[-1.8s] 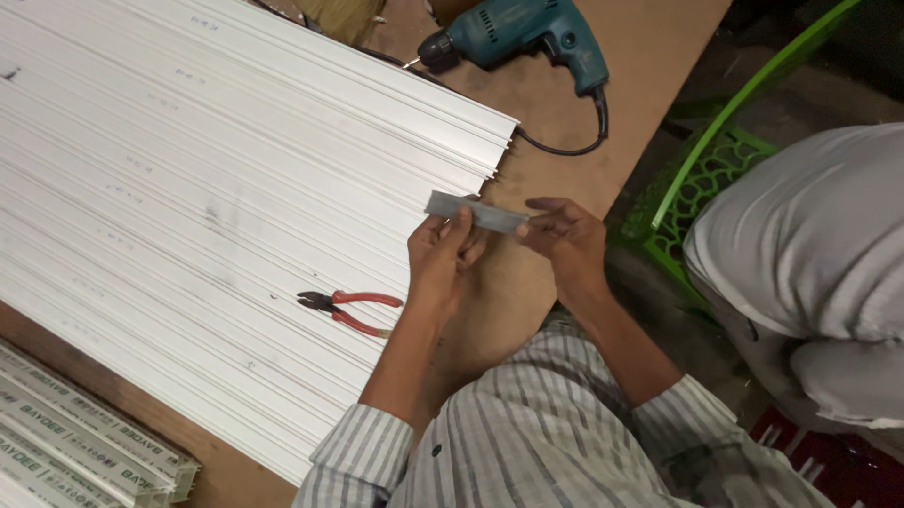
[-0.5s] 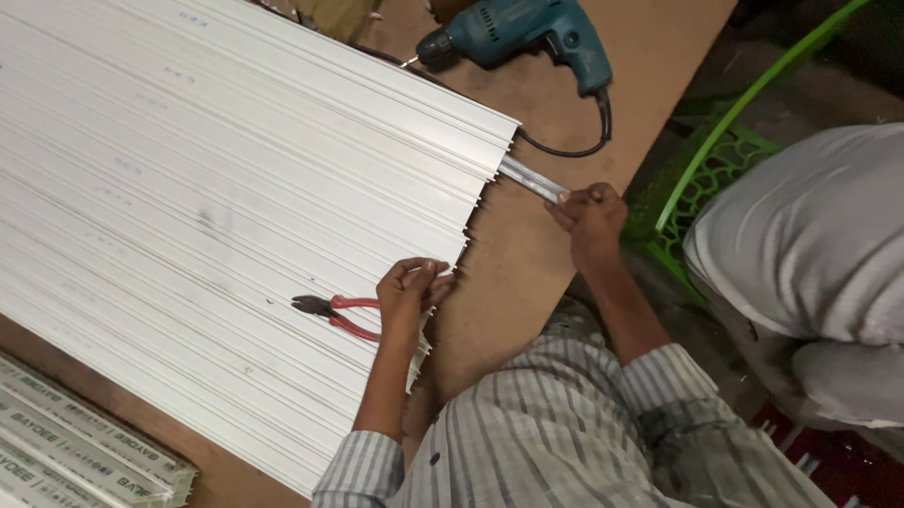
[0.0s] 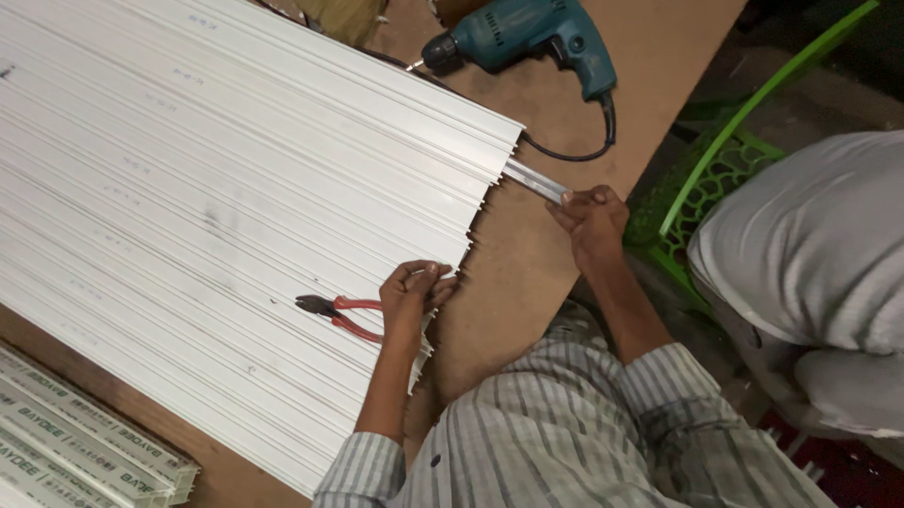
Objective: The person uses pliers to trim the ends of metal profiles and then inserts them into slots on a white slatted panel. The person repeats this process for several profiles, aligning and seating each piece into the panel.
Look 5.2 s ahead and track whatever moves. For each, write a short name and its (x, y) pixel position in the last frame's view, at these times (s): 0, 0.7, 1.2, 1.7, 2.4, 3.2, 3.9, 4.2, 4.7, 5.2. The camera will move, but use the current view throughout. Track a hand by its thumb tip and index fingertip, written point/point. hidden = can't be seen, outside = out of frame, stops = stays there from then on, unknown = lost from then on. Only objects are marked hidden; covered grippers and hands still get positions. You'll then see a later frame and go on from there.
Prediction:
short grey metal profile: (538, 182) hidden hidden (591, 202) (511, 231) (507, 238) (503, 234) (497, 233) (505, 247) (501, 258)
left hand: (432, 262)/(436, 262) (434, 261)/(438, 260) (436, 259)/(439, 260) (433, 259)/(437, 259) (434, 260)/(436, 258) (434, 261)/(438, 259) (433, 261)/(436, 259) (440, 267)/(435, 265) (466, 224)/(412, 166) (457, 206)/(433, 150)
right hand: (565, 192)/(586, 194) (501, 158)/(523, 157) (508, 159)/(527, 158) (630, 215)/(639, 219) (541, 230)/(561, 241) (556, 229)/(537, 250) (540, 229)/(531, 243) (520, 236)/(531, 245) (534, 236)/(533, 230) (543, 255)/(550, 242)

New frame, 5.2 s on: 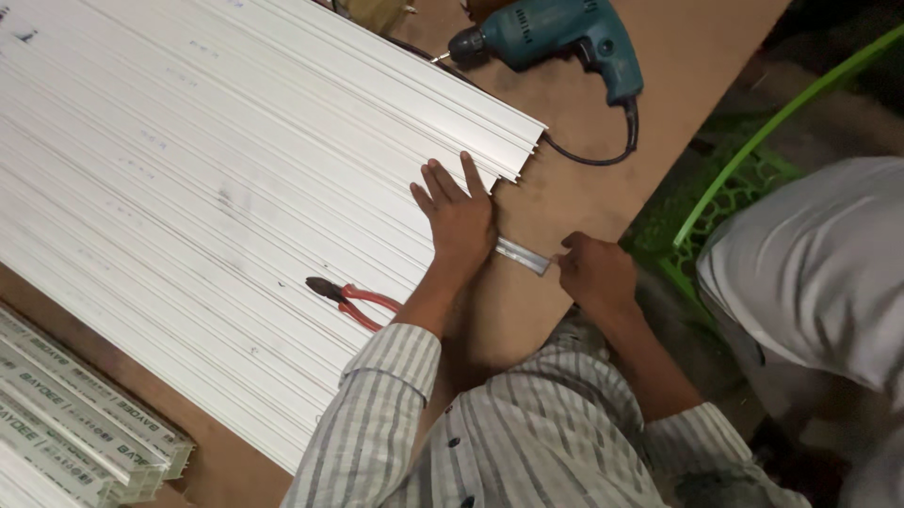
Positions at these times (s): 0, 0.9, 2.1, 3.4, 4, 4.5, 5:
left hand: (477, 198)/(459, 139) (506, 216)/(476, 139) (401, 328)/(377, 304) (386, 336)/(363, 316) (389, 331)/(367, 311) stops
right hand: (559, 255)/(566, 242) (501, 234)/(503, 212) (491, 204)/(500, 194) (501, 197)/(511, 193) (505, 203)/(510, 189) stops

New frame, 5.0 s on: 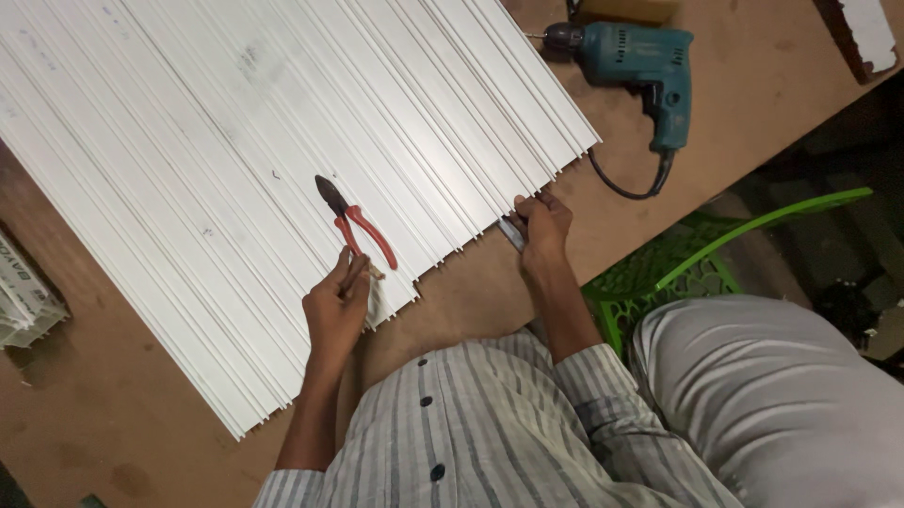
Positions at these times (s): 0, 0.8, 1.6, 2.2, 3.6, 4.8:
short grey metal profile: (511, 233) (518, 237) (550, 230) (550, 227) hidden (524, 242)
right hand: (519, 198)/(523, 186) (530, 257)/(550, 253) (576, 249)/(588, 257) (580, 248)/(586, 259) (529, 201)/(535, 201) (549, 269)/(567, 275)

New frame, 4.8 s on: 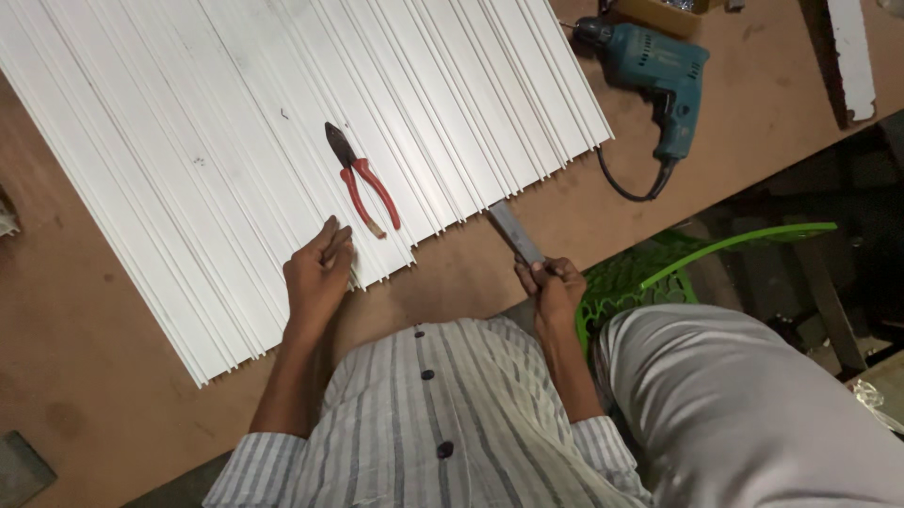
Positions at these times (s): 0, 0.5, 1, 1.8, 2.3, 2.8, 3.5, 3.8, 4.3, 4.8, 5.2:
short grey metal profile: (516, 234) (514, 236) (512, 239) (547, 226) (538, 229) (550, 225) stops
long grey metal profile: hidden hidden hidden hidden hidden hidden (517, 225) (534, 247) (532, 244) (562, 305) (427, 298)
left hand: (348, 241)/(331, 214) (346, 243)/(330, 214) (344, 242)/(330, 212) (341, 245)/(325, 219) (341, 245)/(326, 219) (342, 248)/(325, 222) (344, 252)/(326, 226) (344, 247)/(328, 217) (315, 258)/(302, 227) (350, 262)/(340, 229) (415, 318)/(404, 247)
right hand: (536, 264)/(553, 272) (534, 265)/(549, 274) (532, 273)/(544, 279) (554, 248)/(574, 236) (546, 240)/(552, 226) (503, 195)/(501, 191) (547, 257)/(549, 250) (573, 303)/(575, 302) (563, 290)/(571, 280) (617, 340)/(619, 330) (450, 318)/(448, 290)

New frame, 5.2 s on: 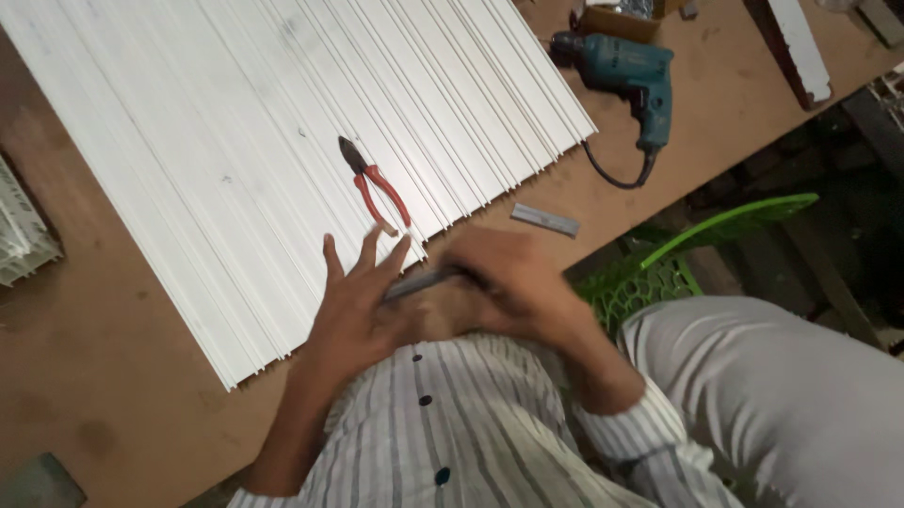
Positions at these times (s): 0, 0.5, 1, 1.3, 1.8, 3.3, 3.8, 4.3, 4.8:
short grey metal profile: (545, 220) (545, 220) (538, 220) (532, 232) (507, 217) hidden hidden (304, 293) (304, 293)
long grey metal profile: (431, 278) (230, 334) (266, 299) (262, 314) (249, 318) (221, 345) (232, 350) (156, 352) (160, 358)
red-handled pliers: (367, 179) (367, 179) (367, 179) (367, 179) (367, 179) (389, 166) (345, 183) (270, 324) (316, 293)
left hand: (422, 310)/(405, 240) (256, 329)/(257, 334) (287, 291)/(281, 321) (281, 306)/(280, 330) (270, 309)/(271, 328) (234, 335)/(247, 353) (252, 337)/(280, 341) (190, 333)/(181, 332) (183, 364)/(165, 348)
right hand: (455, 296)/(450, 267) (389, 165)/(393, 121) (540, 242)/(550, 219) (539, 246)/(548, 228) (506, 235)/(525, 212) (402, 193)/(416, 164) (376, 202)/(358, 193) (299, 336)/(264, 284) (353, 305)/(325, 256)

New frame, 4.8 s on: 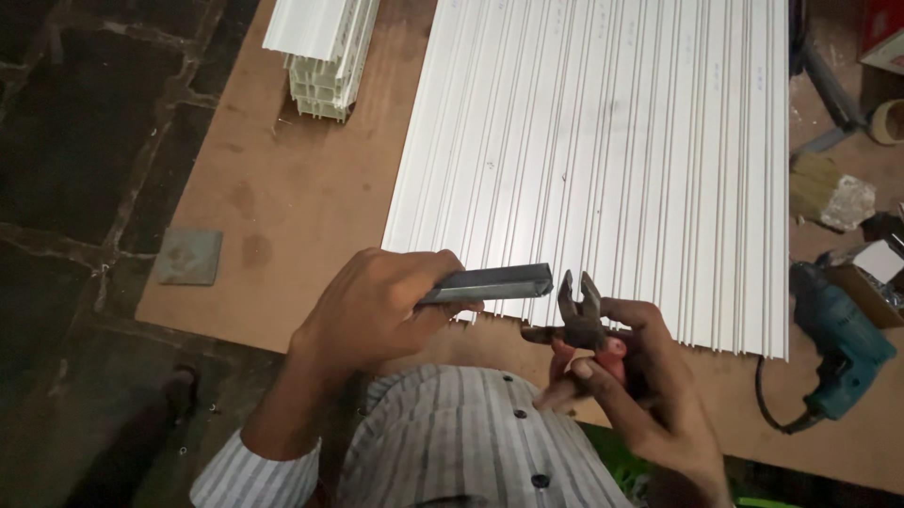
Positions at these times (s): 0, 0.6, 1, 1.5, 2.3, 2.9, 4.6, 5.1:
long grey metal profile: (445, 288) (440, 288) (437, 293) (427, 299) (448, 288) (470, 278) hidden (517, 204)
red-handled pliers: (585, 340) (575, 361) (583, 365) (570, 372) (576, 374) (616, 304) (561, 385) (611, 420)
left hand: (454, 304)/(453, 284) (439, 296)/(449, 271) (444, 304)/(451, 278) (429, 309)/(436, 282) (443, 288)/(453, 272) (473, 279)/(459, 269) (505, 290)/(492, 290) (534, 250)/(512, 249)
right hand: (584, 364)/(589, 313) (573, 380)/(570, 340) (574, 379)/(570, 345) (560, 381)/(537, 360) (535, 390)/(551, 406) (615, 299)/(627, 303) (580, 356)/(528, 334) (605, 429)/(566, 394)

